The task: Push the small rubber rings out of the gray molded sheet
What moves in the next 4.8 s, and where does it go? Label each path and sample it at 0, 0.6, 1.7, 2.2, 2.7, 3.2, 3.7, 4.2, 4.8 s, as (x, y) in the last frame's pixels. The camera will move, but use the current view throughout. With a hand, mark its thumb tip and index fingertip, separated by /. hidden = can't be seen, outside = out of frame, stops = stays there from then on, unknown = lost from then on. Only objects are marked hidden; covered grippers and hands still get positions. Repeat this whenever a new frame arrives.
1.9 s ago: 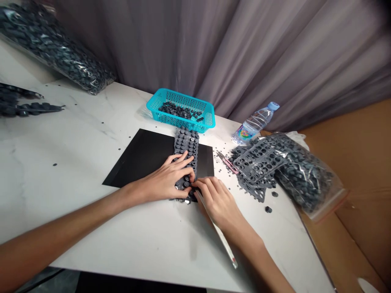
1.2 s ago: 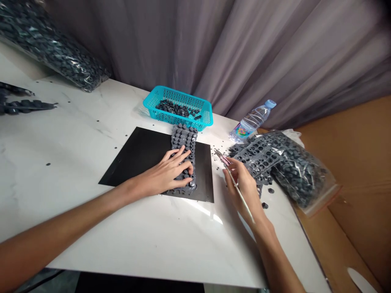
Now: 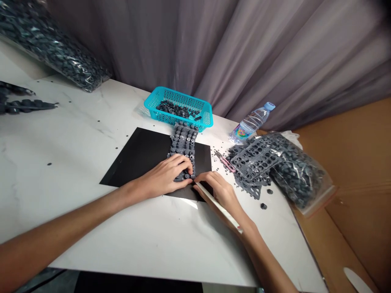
white craft knife: (218, 207) (215, 210) (222, 203) (220, 205) (218, 209) (223, 204) (222, 203) (218, 208) (226, 203)
right hand: (197, 186)/(196, 183) (196, 184)/(193, 178) (200, 186)/(197, 182) (199, 186)/(197, 182) (198, 185)/(194, 176) (202, 187)/(196, 178) (201, 187)/(199, 184) (199, 187)/(193, 177) (212, 173)/(208, 164)

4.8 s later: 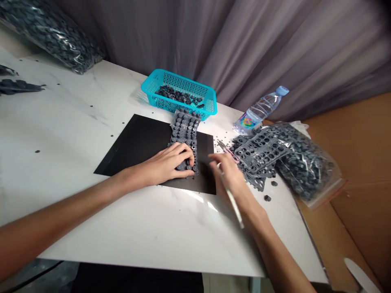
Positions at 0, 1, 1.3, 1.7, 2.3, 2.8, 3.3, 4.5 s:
white craft knife: (230, 195) (224, 196) (222, 201) (217, 206) (226, 199) (223, 199) (220, 203) (223, 201)
right hand: (215, 163)/(211, 155) (201, 177)/(200, 174) (199, 174)/(196, 168) (199, 174)/(198, 167) (202, 181)/(199, 175) (200, 177)/(199, 174) (200, 177)/(195, 167) (202, 177)/(200, 176)

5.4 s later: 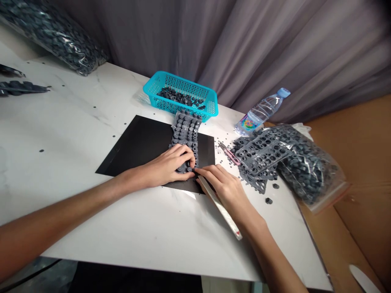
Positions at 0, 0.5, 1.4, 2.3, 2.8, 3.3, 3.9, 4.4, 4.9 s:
white craft knife: (219, 206) (222, 207) (230, 198) (220, 204) (220, 207) (220, 206) (214, 213) (222, 206) (219, 207)
left hand: (193, 174)/(193, 167) (194, 174)/(193, 168) (193, 178)/(197, 168) (187, 175)/(185, 170) stops
right hand: (201, 181)/(195, 170) (201, 177)/(198, 169) (207, 175)/(206, 171) (194, 182)/(192, 179) (195, 181)/(193, 178) (194, 182)/(194, 180) (194, 183)/(189, 174) (197, 181)/(195, 176) (195, 181)/(192, 175)

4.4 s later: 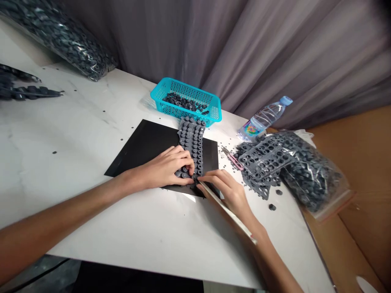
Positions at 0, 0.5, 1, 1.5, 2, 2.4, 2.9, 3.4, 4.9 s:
white craft knife: (227, 211) (223, 211) (216, 221) (230, 206) (225, 210) (221, 217) (224, 218) (224, 215) (235, 207)
left hand: (193, 181)/(191, 175) (193, 180)/(190, 175) (194, 180)/(190, 175) (194, 182)/(190, 176) (194, 182)/(190, 176) (194, 182)/(190, 176) (195, 183)/(190, 177) (195, 183)/(190, 177) (194, 190)/(190, 185)
right hand: (202, 185)/(199, 180) (200, 185)/(197, 179) (197, 185)/(196, 177) (209, 182)/(204, 176) (204, 186)/(199, 184) (200, 185)/(195, 177) (201, 185)/(197, 177) (204, 186)/(200, 185) (211, 181)/(208, 173)

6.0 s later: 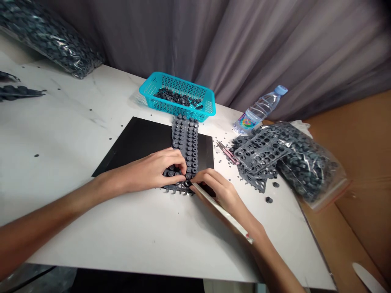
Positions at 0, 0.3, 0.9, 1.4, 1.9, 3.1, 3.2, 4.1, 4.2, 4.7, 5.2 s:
gray molded rubber sheet with rings: (185, 152) (185, 153) (187, 153) (189, 154) (191, 150) stops
white craft knife: (222, 212) (224, 199) (212, 189) stops
small pink-handled snips: (227, 152) (227, 152) (228, 151) (228, 149) (264, 146) (215, 168) (216, 169) (219, 166) (223, 164) (221, 174) (217, 174)
left hand: (184, 177)/(183, 176) (186, 188)/(183, 180) (192, 187)/(192, 181) (195, 186)/(197, 179) (194, 174)/(194, 169) (193, 165)/(197, 162) (193, 166)/(197, 163) (194, 169)/(198, 165) stops
right hand: (196, 186)/(193, 185) (210, 174)/(205, 171) (227, 155)/(226, 149) (233, 151)/(229, 152) (276, 146)/(266, 143) (203, 170)/(202, 164) (204, 170)/(203, 166) (213, 169)/(207, 165) (222, 167)/(212, 165) (218, 177)/(208, 169) (216, 179)/(207, 169)

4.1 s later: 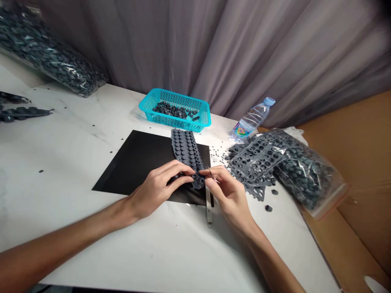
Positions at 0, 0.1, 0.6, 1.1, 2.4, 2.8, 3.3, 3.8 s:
small pink-handled snips: (213, 177) (217, 175) (215, 184) (212, 184) (210, 181) (209, 182) (211, 182) (207, 183)
right hand: (208, 179)/(203, 175) (217, 177)/(207, 175) (214, 187)/(204, 180) (212, 189)/(204, 179) (200, 183)/(201, 183) (201, 180)/(201, 183) (203, 179)/(203, 183) (200, 180)/(200, 184)

